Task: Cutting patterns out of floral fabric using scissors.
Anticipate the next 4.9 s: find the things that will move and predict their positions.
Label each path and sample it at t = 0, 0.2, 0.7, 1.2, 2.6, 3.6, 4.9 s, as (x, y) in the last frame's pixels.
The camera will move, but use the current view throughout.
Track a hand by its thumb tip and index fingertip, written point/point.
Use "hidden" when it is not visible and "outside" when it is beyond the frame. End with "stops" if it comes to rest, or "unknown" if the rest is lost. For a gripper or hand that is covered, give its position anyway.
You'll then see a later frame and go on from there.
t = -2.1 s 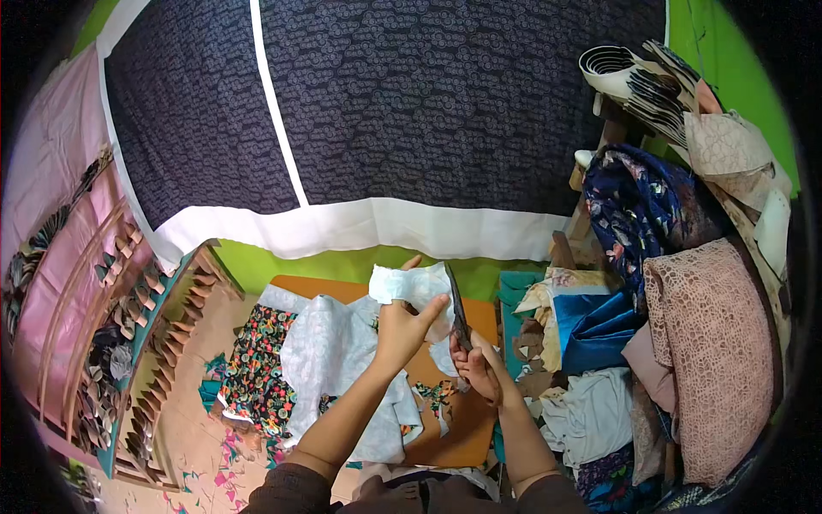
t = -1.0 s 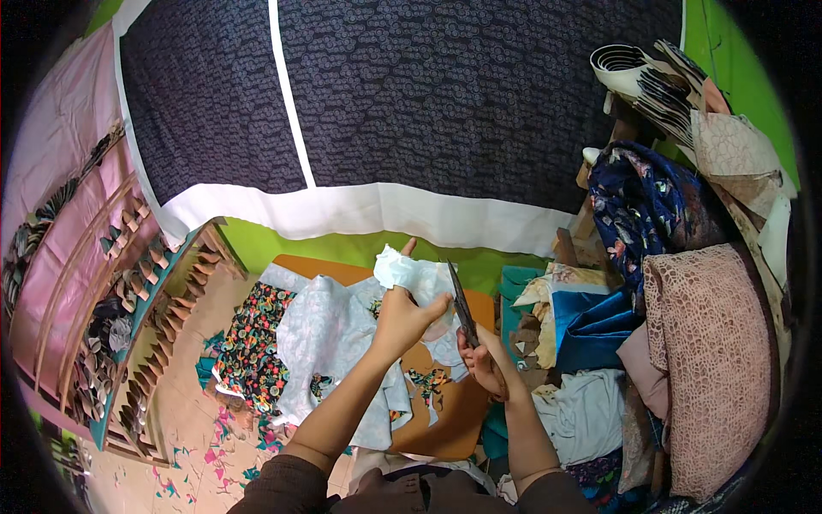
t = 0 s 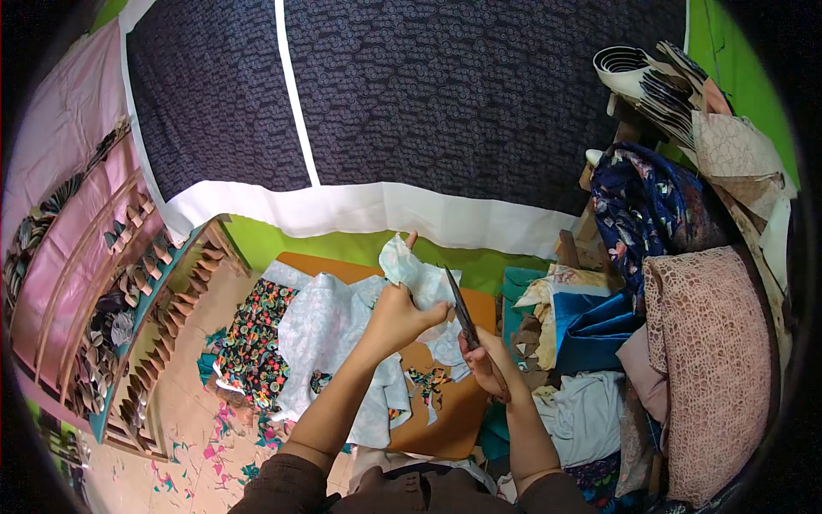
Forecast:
large metal scissors: (470, 332) (468, 334) (467, 332) (465, 332) (452, 334) (391, 336) (373, 340)
small pale floral fabric piece: (419, 279) (417, 280) (420, 279) (421, 285) (419, 294) (361, 296) (340, 301)
left hand: (443, 307)/(410, 238) (441, 306)/(406, 237) (439, 306)/(410, 236) (443, 303)/(394, 239) (432, 318)/(401, 246) (371, 322)/(353, 244) (352, 321)/(318, 255)
right hand: (465, 346)/(462, 345) (459, 355)/(459, 349) (460, 342)/(458, 347) (460, 347)/(458, 345) (447, 341)/(445, 346) (391, 339)/(389, 351) (376, 340)/(370, 357)

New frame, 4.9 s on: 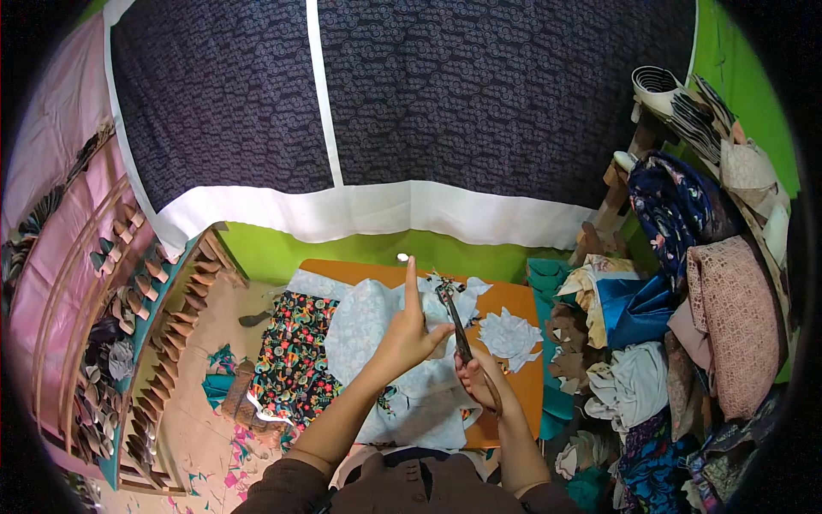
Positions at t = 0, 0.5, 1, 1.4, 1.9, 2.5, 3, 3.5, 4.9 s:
large metal scissors: (462, 344) (482, 340) (482, 340) (467, 353) (454, 365) stops
small pale floral fabric piece: (435, 310) (442, 322) (446, 338) (428, 328) (431, 331) (432, 331) (432, 329) (430, 332) (427, 340)
left hand: (448, 329)/(405, 262) (451, 346)/(405, 274) (450, 356)/(433, 315) (431, 334)/(426, 341) (438, 332)/(433, 330) (441, 331)/(431, 334) (439, 330)/(431, 335) (438, 331)/(428, 336) (437, 347)/(412, 356)
right hand: (468, 344)/(459, 362) (467, 341)/(465, 347) (456, 346)/(466, 341) (465, 362)/(452, 352) (455, 381)/(444, 373) (460, 381)/(443, 375) (466, 381)/(446, 378) (462, 364)/(445, 376) (454, 375)/(447, 378)

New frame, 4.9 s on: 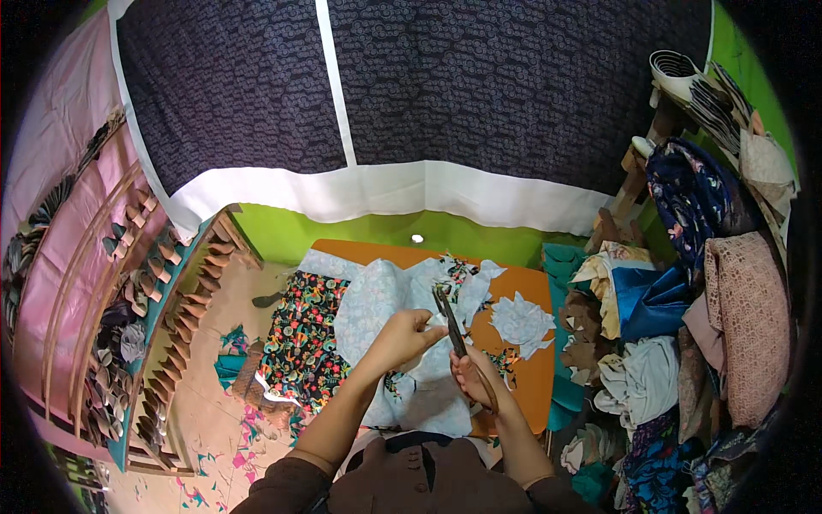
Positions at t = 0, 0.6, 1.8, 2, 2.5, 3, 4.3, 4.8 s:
large metal scissors: (459, 344) (463, 346) (496, 323) (500, 314) (507, 330) (509, 356) (526, 363) (530, 365)
small pale floral fabric piece: (435, 323) (443, 323) (451, 343) (465, 361) (464, 359) (473, 352) (497, 343) (499, 345)
left hand: (445, 330)/(420, 338) (451, 327)/(430, 336) (439, 336)/(437, 340) (452, 366)/(445, 371) (459, 349)/(454, 351) (478, 351)/(471, 358) (511, 347)/(505, 349) (513, 348)/(504, 355)
right hand: (462, 359)/(455, 362) (471, 363)/(454, 358) (471, 342)/(482, 328) (481, 336)/(489, 319) (491, 323)/(493, 328) (486, 359)/(492, 355) (543, 379)/(515, 380) (547, 378)/(522, 382)

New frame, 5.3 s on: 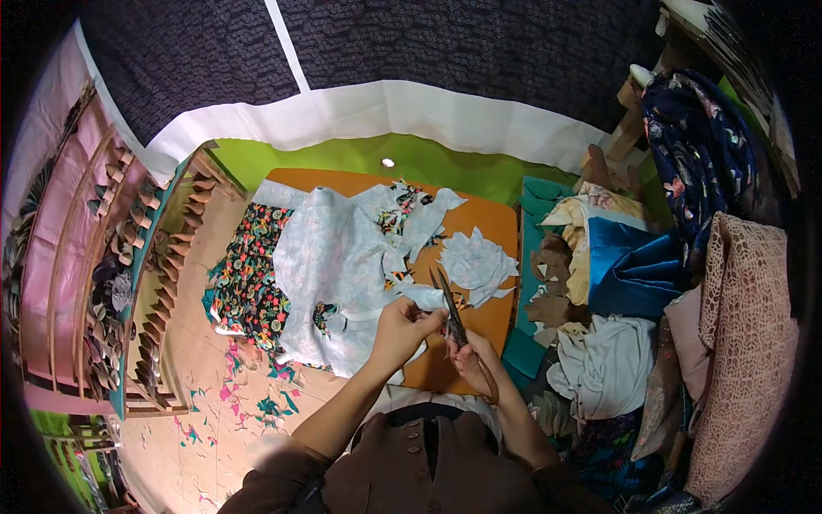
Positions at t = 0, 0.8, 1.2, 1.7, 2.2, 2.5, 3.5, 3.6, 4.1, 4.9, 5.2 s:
large metal scissors: (457, 329) (462, 334) (464, 335) (464, 336) (470, 330) (463, 334) (457, 341) (457, 342) (458, 349) stops
small pale floral fabric piece: (423, 298) (428, 287) (434, 288) (439, 294) (446, 295) (436, 298) (435, 308) (434, 309) (432, 307) (428, 312) (424, 309)
left hand: (441, 314)/(435, 308) (444, 309)/(421, 277) (450, 313)/(423, 280) (451, 316)/(428, 281) (455, 323)/(434, 290) (448, 321)/(426, 294) (437, 319)/(431, 321) (436, 322)/(431, 320) (439, 325)/(433, 331) (440, 321)/(428, 341) (435, 321)/(427, 336)
right hand: (464, 346)/(450, 345) (471, 357)/(459, 354) (465, 354)/(458, 354) (472, 350)/(456, 352) (484, 339)/(462, 346) (478, 349)/(456, 351) (472, 355)/(450, 359) (469, 355)/(451, 359) (470, 367)/(452, 364) (464, 374)/(451, 365) (455, 369)/(449, 362)

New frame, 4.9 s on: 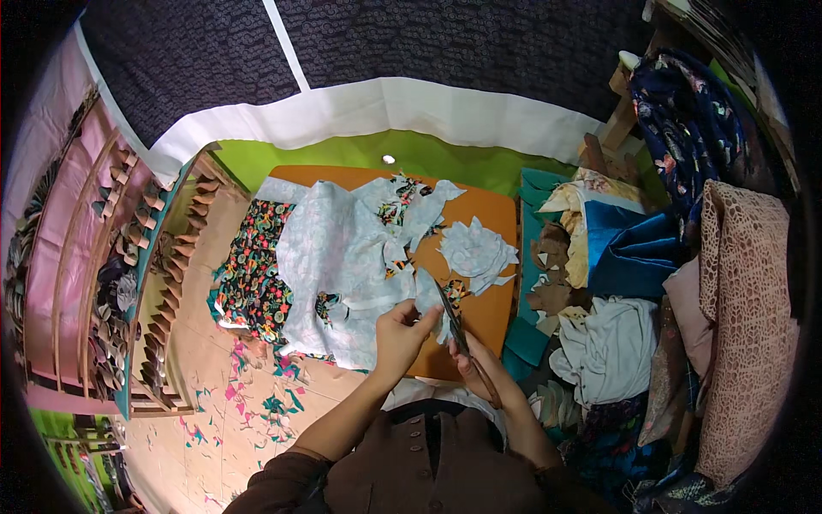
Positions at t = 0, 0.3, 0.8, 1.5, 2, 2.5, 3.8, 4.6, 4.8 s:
large metal scissors: (459, 337) (456, 334) (458, 330) (460, 326) stops
small pale floral fabric piece: (428, 294) (425, 292) (428, 291) (435, 295) (435, 297) (435, 289) (434, 276) (441, 289) (440, 290)
left hand: (439, 303)/(428, 323) (435, 304)/(428, 319) (440, 306)/(430, 319) (445, 309)/(434, 321) (445, 316)/(430, 326) (439, 300)/(433, 299) (438, 290)/(435, 300) (449, 302)/(431, 311) (449, 304)/(432, 311)
right hand: (464, 354)/(452, 349) (455, 350)/(450, 346) (462, 346)/(450, 343) (467, 339)/(451, 340) (464, 334)/(450, 344) stops

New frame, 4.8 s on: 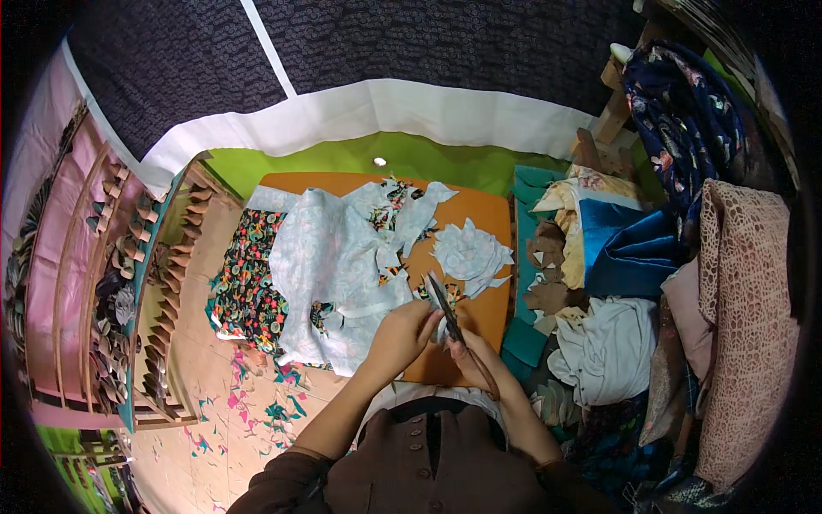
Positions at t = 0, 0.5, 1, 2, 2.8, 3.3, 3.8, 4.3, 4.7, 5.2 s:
large metal scissors: (453, 329) (452, 330) (452, 326) (456, 325) (455, 330) (455, 333) (455, 334) (446, 333) (422, 329) (393, 330)
small pale floral fabric piece: (433, 298) (427, 295) (431, 294) (435, 294) (438, 289) (427, 291) (428, 298) (418, 294) (397, 292) (375, 291)
left hand: (442, 312)/(425, 319) (431, 304)/(419, 307) (434, 308)/(429, 307) (440, 310)/(436, 308) (440, 306)/(438, 315) (437, 308)/(422, 323) (436, 306)/(430, 309) (430, 306)/(424, 305) (408, 306)/(404, 307) (379, 304)/(377, 305)
right hand: (454, 346)/(449, 344) (447, 347)/(451, 348) (457, 341)/(447, 348) (463, 338)/(450, 344) (475, 336)/(448, 351) (469, 339)/(449, 352) (464, 350)/(448, 348) (460, 346)/(441, 350) (434, 338)/(420, 350) (397, 340)/(391, 349)

